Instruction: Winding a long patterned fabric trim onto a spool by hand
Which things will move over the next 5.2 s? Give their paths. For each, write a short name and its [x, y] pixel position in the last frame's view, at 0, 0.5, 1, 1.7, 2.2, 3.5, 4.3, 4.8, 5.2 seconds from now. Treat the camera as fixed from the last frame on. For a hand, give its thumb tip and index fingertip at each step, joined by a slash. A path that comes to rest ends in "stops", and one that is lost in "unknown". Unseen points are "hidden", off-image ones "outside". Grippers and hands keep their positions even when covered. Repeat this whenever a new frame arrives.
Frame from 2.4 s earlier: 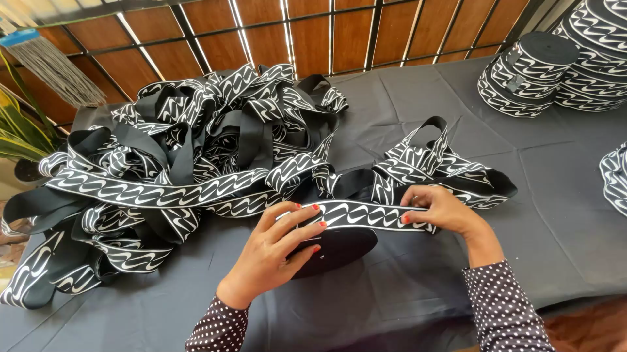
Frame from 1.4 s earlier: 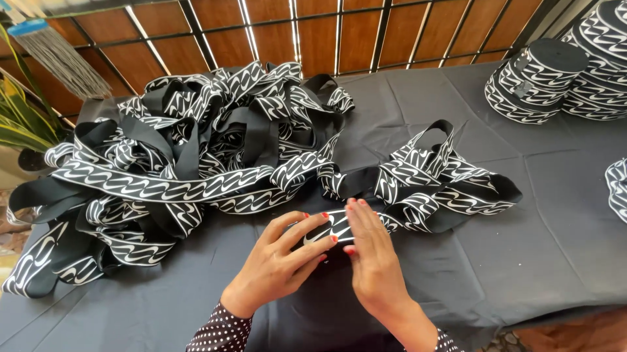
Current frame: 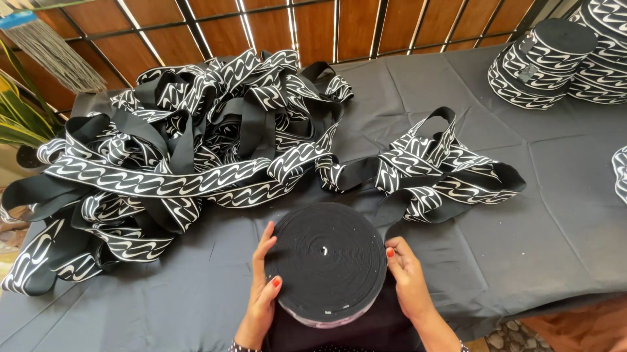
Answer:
loose length of black-and-white trim: [439, 173] [439, 174] [440, 173] [440, 173] [439, 175] [434, 173] [446, 157] [441, 167] [445, 151]
left hand: [279, 278]/[277, 238] [308, 260]/[291, 224] [334, 264]/[307, 225] [332, 275]/[329, 229] [333, 276]/[341, 232] [400, 292]/[386, 253] [400, 287]/[385, 254] [398, 284]/[386, 251] [390, 274]/[388, 240]
right hand: [388, 248]/[383, 258] [384, 261]/[385, 244] [389, 256]/[392, 246] [385, 246]/[385, 236] [384, 237]/[384, 232] [403, 224]/[396, 219] [494, 111]/[470, 74] [375, 210]/[366, 212] [403, 164]/[404, 180]

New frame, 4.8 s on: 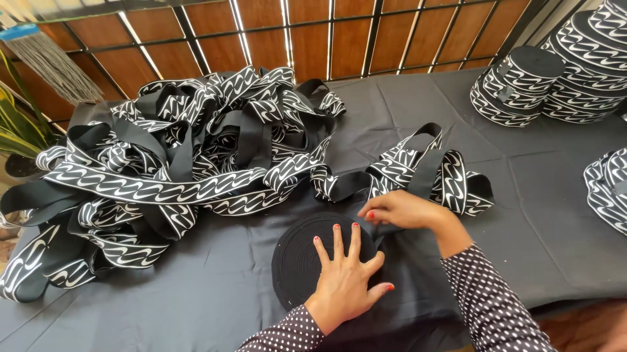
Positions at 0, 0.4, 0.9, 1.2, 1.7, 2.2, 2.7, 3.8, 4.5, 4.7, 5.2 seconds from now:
black roll of patterned trim: [325, 266] [327, 268] [326, 268] [327, 265] [326, 268] [327, 270] [302, 202] [327, 261] [323, 273] [319, 277] [317, 275]
loose length of black-and-white trim: [431, 176] [435, 161] [433, 164] [435, 162] [433, 163] [434, 161] [437, 163] [440, 163] [435, 163] stops
left hand: [392, 287]/[379, 255] [384, 277]/[382, 245] [387, 273]/[371, 228] [405, 292]/[368, 233] [381, 280]/[359, 236] [298, 269]/[276, 253] [296, 221]/[286, 196] [357, 297]/[351, 233] [338, 242]/[309, 226] [323, 244]/[302, 222] [311, 246]/[312, 218]
right hand: [369, 216]/[360, 218] [396, 172]/[397, 188] [381, 241]/[385, 262] [397, 234]/[411, 250] [370, 234]/[365, 242] [350, 235]/[357, 232] [339, 206]/[342, 185] [386, 256]/[387, 256] [353, 287]/[373, 258] [348, 266]/[361, 241] [333, 245]/[336, 210]

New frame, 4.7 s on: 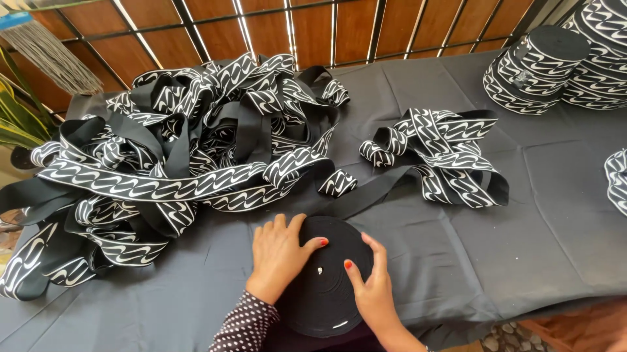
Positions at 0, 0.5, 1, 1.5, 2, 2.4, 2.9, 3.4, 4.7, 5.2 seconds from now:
black roll of patterned trim: [320, 274] [318, 272] [319, 272] [325, 267] [328, 263] [327, 265] [328, 264] [325, 266] [328, 269] [331, 271]
left hand: [324, 240]/[302, 217] [311, 243]/[313, 213] [310, 238]/[313, 213] [305, 234]/[304, 209] [304, 233]/[299, 208] [304, 235]/[298, 209] [305, 234]/[299, 208] [304, 236]/[299, 209] [314, 241]/[313, 210] [316, 241]/[317, 212]
right hand: [349, 263]/[364, 237] [335, 242]/[338, 205] [321, 256]/[331, 218] [390, 228]/[391, 200] [398, 225]/[413, 188] [340, 269]/[357, 215] [333, 265]/[345, 219] [310, 251]/[317, 211] [340, 252]/[349, 204] [328, 257]/[337, 219]

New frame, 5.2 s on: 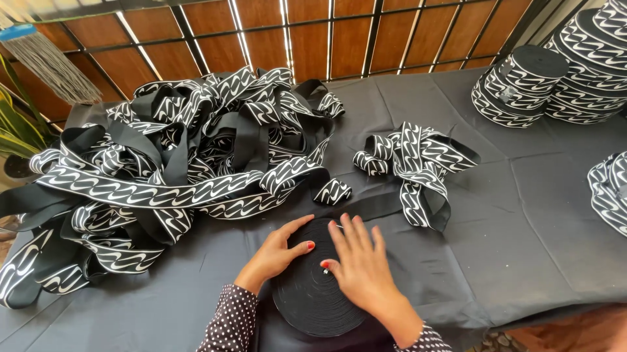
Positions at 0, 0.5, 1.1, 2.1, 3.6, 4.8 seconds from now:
loose length of black-and-white trim: [416, 166] [416, 166] [416, 166] [441, 172] [500, 181] [493, 179]
left hand: [312, 245]/[313, 217] [300, 255]/[284, 233] [313, 252]/[307, 218] [315, 252]/[309, 218] [314, 251]/[311, 218] [298, 261]/[280, 235]
right hand: [323, 261]/[332, 223] [349, 259]/[360, 230] [333, 258]/[338, 222] [481, 192]/[494, 183] [361, 218]/[359, 213] [353, 264]/[380, 238]

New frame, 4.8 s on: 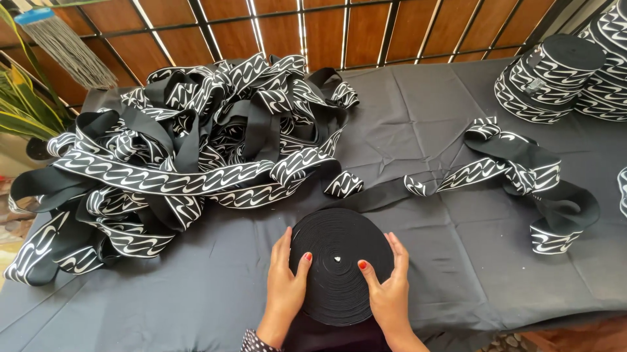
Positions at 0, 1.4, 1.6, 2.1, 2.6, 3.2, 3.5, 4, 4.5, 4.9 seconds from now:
left hand: [306, 255]/[289, 229] [302, 242]/[296, 219] [305, 240]/[304, 212] [327, 239]/[334, 207] [326, 236]/[333, 206] [322, 229]/[333, 202] [317, 225]/[326, 208] [312, 221]/[321, 200] stops
right hand: [363, 261]/[391, 235] [329, 253]/[327, 213] [330, 254]/[326, 214] [403, 228]/[411, 193] [438, 212]/[448, 186] [351, 266]/[368, 236] [354, 258]/[366, 232] [349, 242]/[349, 206] [328, 241]/[338, 205] [343, 240]/[362, 214]

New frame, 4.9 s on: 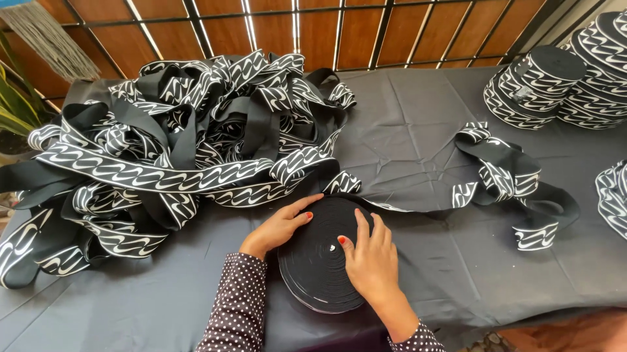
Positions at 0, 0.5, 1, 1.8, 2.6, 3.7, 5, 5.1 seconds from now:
black roll of patterned trim: [331, 253] [328, 263] [328, 265] [329, 263] [337, 269] [336, 272] [336, 264] [334, 265]
loose length of black-and-white trim: [509, 183] [509, 183] [509, 183] [499, 178] stops
left hand: [309, 215]/[323, 196] [311, 216]/[328, 203] [315, 218]/[329, 203] [313, 218]/[329, 202] [304, 229]/[314, 210] [313, 228]/[319, 198] [309, 223]/[322, 207] [307, 224]/[320, 206]
right hand: [341, 238]/[360, 212] [332, 247]/[333, 210] [322, 252]/[332, 213] [383, 236]/[380, 234] [353, 273]/[375, 236] [335, 225]/[356, 183] [364, 252]/[374, 232] [360, 248]/[369, 224]

